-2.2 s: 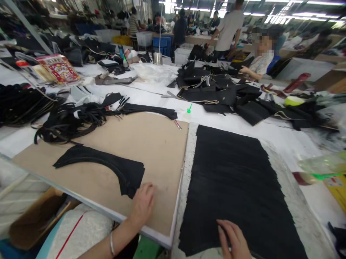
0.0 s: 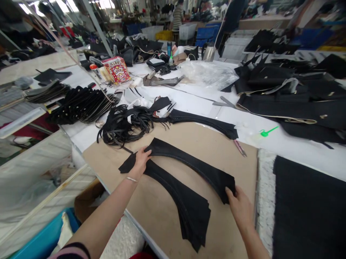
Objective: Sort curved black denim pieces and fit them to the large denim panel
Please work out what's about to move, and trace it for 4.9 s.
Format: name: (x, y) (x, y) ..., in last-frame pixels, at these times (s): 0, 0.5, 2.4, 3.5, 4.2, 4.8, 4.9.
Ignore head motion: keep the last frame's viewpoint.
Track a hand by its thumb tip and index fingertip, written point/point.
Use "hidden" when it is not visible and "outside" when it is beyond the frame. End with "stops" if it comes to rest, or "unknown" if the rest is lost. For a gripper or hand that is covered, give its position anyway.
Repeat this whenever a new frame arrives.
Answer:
curved black denim piece: (170, 184) (166, 178) (178, 189) (197, 165) (193, 164) (196, 165) (193, 164)
left hand: (150, 151)/(148, 146) (176, 204)/(182, 205) (134, 165)/(133, 159) (157, 147)/(155, 148) stops
right hand: (229, 188)/(230, 185) (192, 219)/(189, 211) unknown

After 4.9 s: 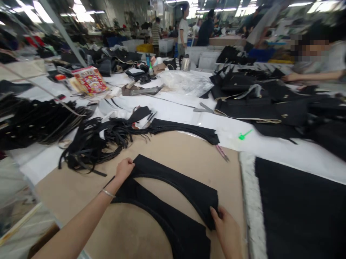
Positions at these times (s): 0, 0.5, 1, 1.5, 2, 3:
curved black denim piece: (156, 207) (156, 207) (156, 207) (156, 207) (156, 207) (143, 220)
left hand: (135, 165)/(134, 166) (154, 175)/(160, 168) (162, 183)/(167, 177) (131, 167)/(137, 162) (144, 212)/(150, 202) outside
right hand: (214, 208)/(216, 217) (217, 211)/(218, 217) (209, 209)/(207, 202) (207, 211)/(207, 203) (209, 210)/(207, 203) outside

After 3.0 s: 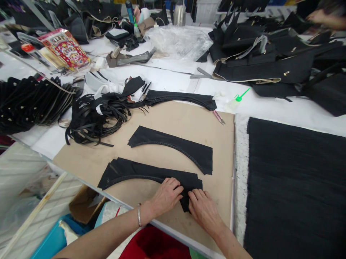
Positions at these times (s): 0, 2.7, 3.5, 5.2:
curved black denim piece: (151, 173) (174, 149) (176, 144) (176, 145)
left hand: (182, 197)/(184, 191) (130, 143)/(128, 139) (135, 137)/(133, 139) (133, 141)/(131, 143)
right hand: (193, 200)/(189, 200) (209, 161)/(209, 158) (207, 155)/(207, 155) unknown

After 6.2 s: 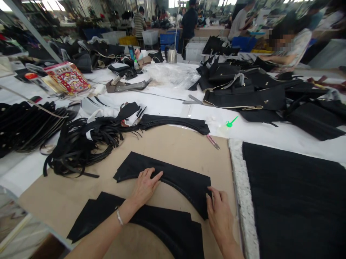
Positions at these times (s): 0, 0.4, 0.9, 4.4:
curved black denim piece: (143, 215) (143, 215) (141, 213) (171, 174)
left hand: (157, 180)/(163, 172) (159, 185)/(163, 176) (174, 251)/(178, 247) (123, 169)/(119, 172)
right hand: (208, 194)/(207, 188) (200, 200)/(197, 193) outside/(192, 258) unknown

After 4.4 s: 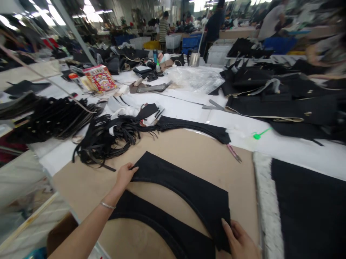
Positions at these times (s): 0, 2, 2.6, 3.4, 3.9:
curved black denim piece: (183, 181) (181, 181) (184, 190) hidden hidden
left hand: (138, 168)/(134, 170) (142, 166)/(138, 167) (144, 171)/(141, 169) outside unknown

